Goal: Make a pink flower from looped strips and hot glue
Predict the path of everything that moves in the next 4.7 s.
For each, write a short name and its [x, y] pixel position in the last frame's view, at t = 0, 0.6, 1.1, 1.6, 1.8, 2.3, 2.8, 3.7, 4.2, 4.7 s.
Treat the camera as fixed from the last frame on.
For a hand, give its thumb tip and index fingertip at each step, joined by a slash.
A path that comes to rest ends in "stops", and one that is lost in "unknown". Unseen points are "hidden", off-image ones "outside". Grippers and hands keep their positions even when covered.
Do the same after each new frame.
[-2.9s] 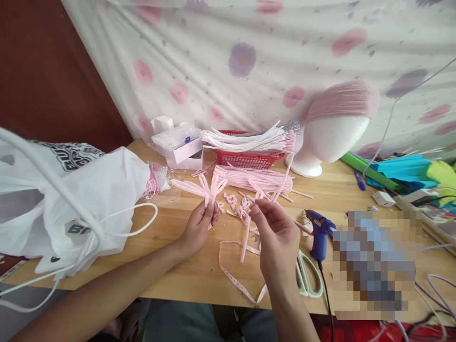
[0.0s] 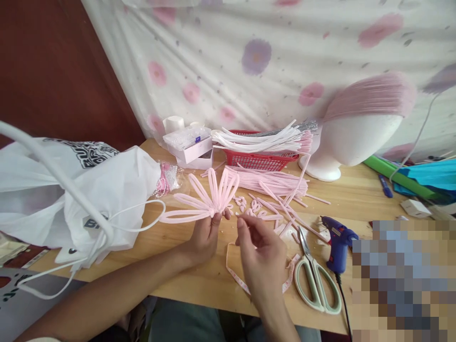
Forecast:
pink looped flower: [212, 203] [215, 205] [217, 207] [219, 208] [219, 208] [218, 208] [219, 209] [222, 207] stops
pink looped strip: [232, 190] [238, 192] [240, 192] [241, 193] [240, 191] [237, 192] [243, 198] [246, 196] stops
left hand: [218, 212]/[227, 220] [219, 214]/[228, 219] [214, 219]/[228, 211] [219, 221]/[223, 214] [217, 220]/[224, 215] [219, 217]/[228, 215] [224, 214]/[233, 213] [224, 215]/[233, 215] unknown
right hand: [236, 218]/[232, 217] [236, 198]/[238, 207] [237, 198]/[240, 207] [239, 199]/[240, 208] [239, 201]/[238, 210] [237, 203]/[235, 211] [240, 201]/[242, 207] stops

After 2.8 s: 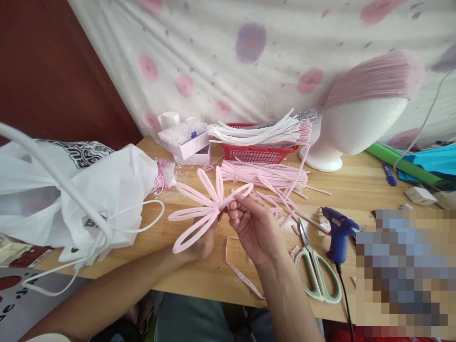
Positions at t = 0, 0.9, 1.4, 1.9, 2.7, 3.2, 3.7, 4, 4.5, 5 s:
pink looped flower: [216, 204] [219, 203] [220, 202] [219, 202] [218, 201] [208, 192] [206, 189] [197, 181] stops
pink looped strip: [240, 193] [243, 191] [243, 190] [242, 190] [236, 188] [226, 180] [224, 177] [214, 168] stops
pink looped strip: [300, 171] [300, 171] [300, 171] [300, 171] [300, 171] [305, 162] [334, 141] [233, 191] [207, 240] [207, 240]
pink looped strip: hidden hidden hidden hidden hidden [255, 237] [255, 237] [257, 229] [258, 217] hidden
right hand: [237, 196]/[239, 202] [239, 194]/[243, 200] [238, 194]/[241, 201] [237, 193]/[241, 201] [240, 191]/[236, 200] [299, 178]/[300, 180] [313, 160]/[305, 165] [235, 201]/[235, 205] [260, 225]/[261, 231] [232, 221]/[238, 232]

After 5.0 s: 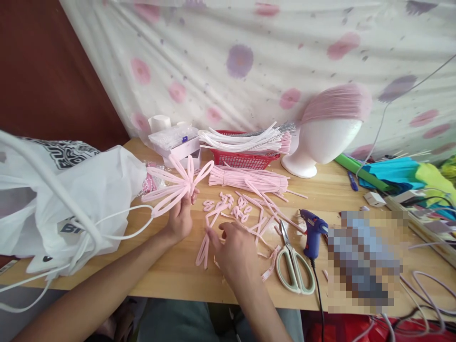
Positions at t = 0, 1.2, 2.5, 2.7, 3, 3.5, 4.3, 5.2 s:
pink looped strip: hidden [232, 235] [201, 241] stops
pink looped strip: [261, 195] [261, 195] [280, 164] [232, 192] [212, 225] stops
pink looped strip: hidden hidden hidden [271, 202] [269, 200] [272, 167] [220, 231] [220, 231]
right hand: [220, 222]/[225, 233] [242, 201]/[243, 205] [276, 182]/[272, 185] [235, 200]/[231, 205] [275, 206]/[271, 200] [280, 184]/[273, 184] [278, 209]/[273, 211] [276, 205]/[270, 207]

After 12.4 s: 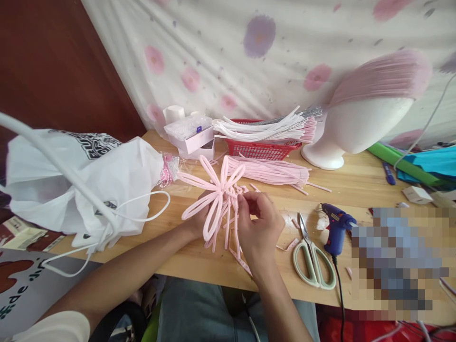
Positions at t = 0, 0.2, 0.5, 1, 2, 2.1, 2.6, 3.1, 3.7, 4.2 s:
pink looped flower: [220, 191] [221, 191] [223, 192] [227, 192] [228, 180] stops
pink looped strip: [235, 177] [237, 177] [238, 179] [242, 180] [245, 180] [245, 178] stops
right hand: [243, 196]/[238, 201] [243, 195]/[236, 205] [229, 194]/[228, 195] [231, 195]/[227, 199] [233, 186]/[229, 191] [232, 184]/[228, 188] stops

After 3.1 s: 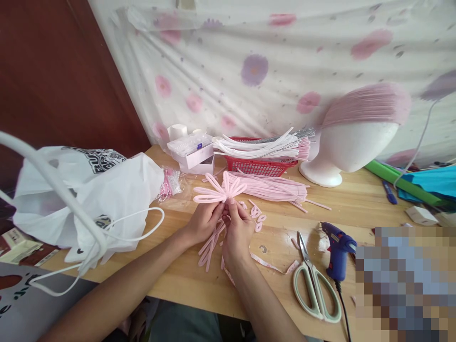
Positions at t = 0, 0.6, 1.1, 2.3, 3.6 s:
pink looped flower: [224, 193] [224, 193] [224, 193] [223, 197] [227, 203]
right hand: [230, 199]/[225, 201] [229, 199]/[224, 202] [229, 200]/[226, 202] [227, 203]/[222, 201] [238, 191]/[243, 198]

